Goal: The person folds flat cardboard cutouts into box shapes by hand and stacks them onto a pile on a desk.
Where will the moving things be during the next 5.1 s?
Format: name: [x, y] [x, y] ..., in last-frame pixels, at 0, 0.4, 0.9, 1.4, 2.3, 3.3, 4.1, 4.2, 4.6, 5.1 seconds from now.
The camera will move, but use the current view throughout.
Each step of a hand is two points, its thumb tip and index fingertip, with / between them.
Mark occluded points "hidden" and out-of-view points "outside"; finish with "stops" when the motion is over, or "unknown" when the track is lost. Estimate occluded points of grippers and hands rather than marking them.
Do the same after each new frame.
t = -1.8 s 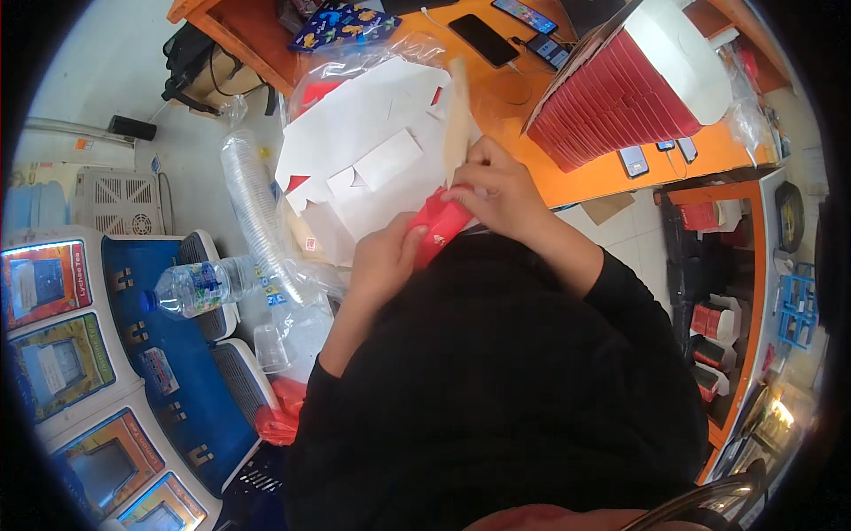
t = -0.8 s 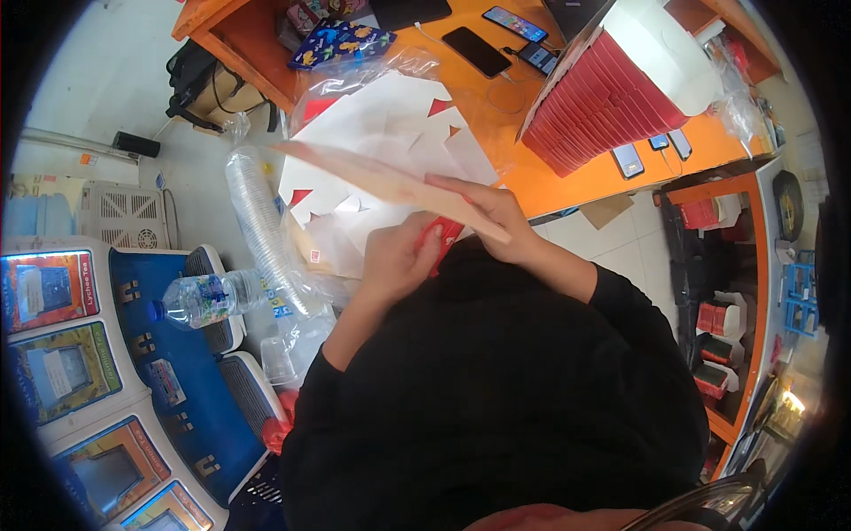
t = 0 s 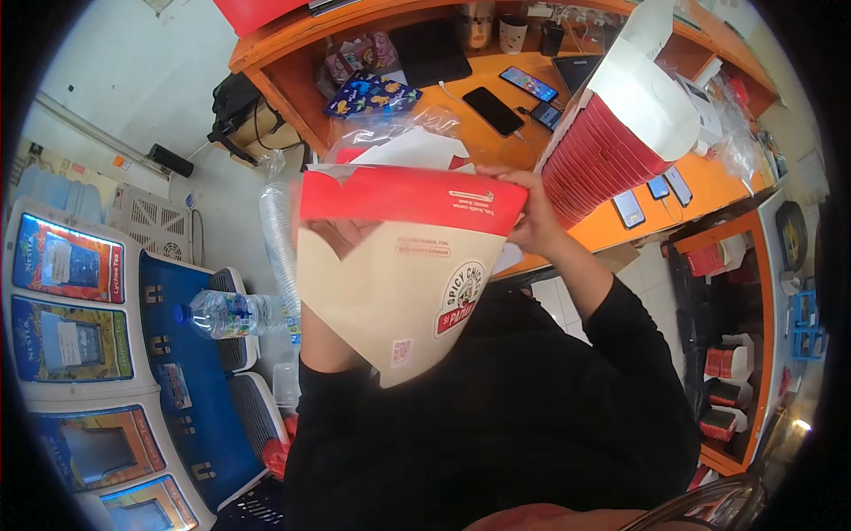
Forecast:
red and cream cardboard food box: [406, 239] [405, 218] [347, 169] [340, 220] [407, 210] [406, 235] [414, 252] [414, 251] [416, 252] [438, 226]
left hand: [307, 186]/[348, 169] [305, 188]/[342, 167] [353, 204]/[330, 180] [396, 222]/[389, 201] [405, 262]/[422, 243] [424, 277]/[440, 244] [440, 305]/[456, 262] [443, 306]/[461, 263] [448, 311]/[462, 267] [466, 317]/[411, 266]
right hand: [478, 230]/[489, 178] [486, 193]/[479, 144] [457, 205]/[461, 193] [444, 235]/[431, 211] [447, 226]/[435, 210] [450, 285]/[449, 281] [471, 313]/[471, 304] [469, 315]/[469, 306] [467, 327]/[469, 318] [462, 260]/[454, 265]

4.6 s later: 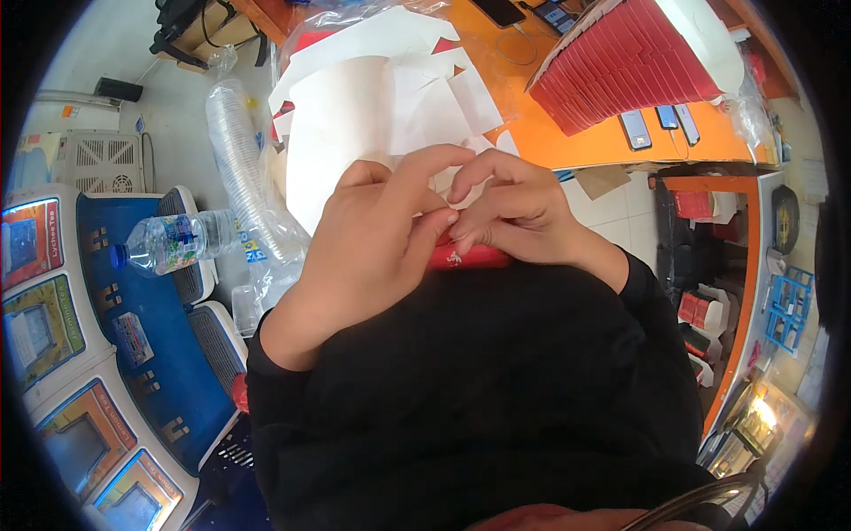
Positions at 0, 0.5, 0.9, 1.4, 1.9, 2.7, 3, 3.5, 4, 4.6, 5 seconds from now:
red and cream cardboard food box: [396, 135] [431, 101] [410, 81] [701, 80] hidden [691, 3] [724, 20] [701, 34] stops
red and cream cardboard food box: hidden hidden hidden [398, 69] [398, 69] [398, 69] [398, 69] [373, 103] [375, 105] [381, 103] [391, 118]
left hand: [438, 217]/[464, 158] [466, 228]/[396, 139] [473, 173]/[377, 123] [503, 89]/outside [679, 87]/[689, 71] [645, 80]/[664, 53] [619, 60]/[626, 26] [421, 108]/[413, 110] [443, 110]/[420, 117] [446, 132]/[402, 117] [387, 111]/[384, 108]
right hand: [462, 239]/[465, 227] [467, 146]/[449, 155] [434, 146]/[408, 129] unknown

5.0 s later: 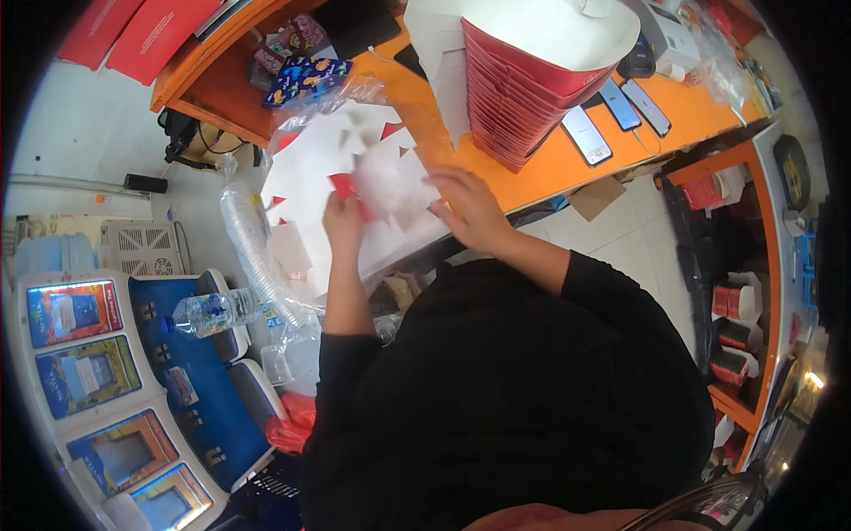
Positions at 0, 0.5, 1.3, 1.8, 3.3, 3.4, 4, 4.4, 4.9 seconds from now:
red and cream cardboard food box: [359, 199] [361, 219] [381, 206] [433, 247] [409, 275] [391, 266] [292, 228] [294, 212] [336, 259]
left hand: [352, 195]/[352, 193] [374, 239]/[364, 208] [435, 307]/[428, 289] [458, 291]/[465, 278] [295, 277]/[310, 251] [278, 282]/[292, 254] [341, 246]/[312, 225] [351, 253]/[334, 236] [414, 241]/[400, 223]
right hand: [438, 214]/[428, 176] [445, 270]/[416, 239] [455, 227]/[423, 198] [474, 280]/[470, 273] [482, 217]/[452, 162] [476, 203]/[444, 154] [435, 236]/[435, 224] [464, 202]/[461, 191] [442, 250]/[427, 237]

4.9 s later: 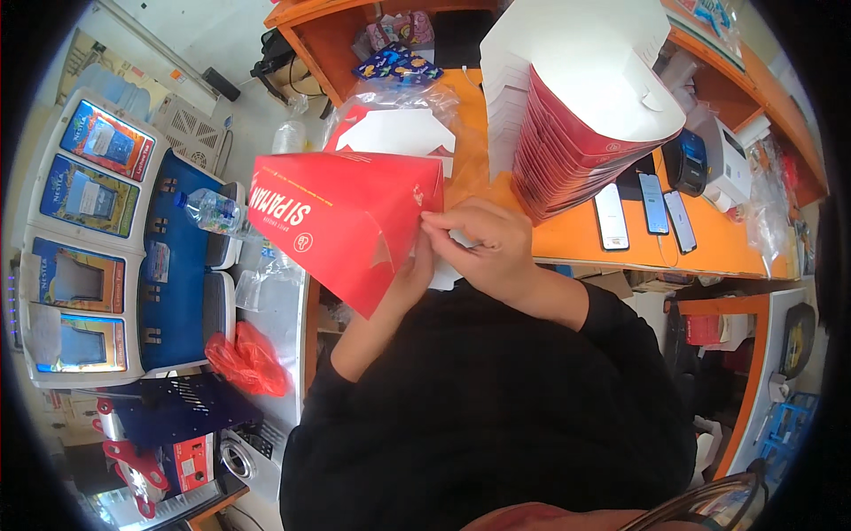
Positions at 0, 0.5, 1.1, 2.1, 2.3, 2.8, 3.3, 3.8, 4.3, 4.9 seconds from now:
red and cream cardboard food box: [348, 215] [380, 172] [354, 219] [432, 161] [483, 162] hidden [606, 34] [611, 60] [588, 46] [549, 4]
stack of nested red boxes: [578, 153] [578, 153] [578, 153] [578, 153] [578, 153] [578, 153] [578, 153] [578, 153] [593, 139] [553, 110]
left hand: [418, 229]/[413, 209] [377, 249]/[394, 219] [380, 244]/[381, 200] [459, 311]/[398, 307] [423, 309]/[385, 212] [581, 171]/[602, 124] [581, 146]/[580, 126] [563, 140]/[566, 136] [502, 95]/[493, 88] [496, 45]/[482, 34]
right hand: [434, 237]/[427, 219] [426, 234]/[429, 211] [406, 247]/[402, 237] [460, 278]/[451, 259] [567, 352]/[554, 309] unknown

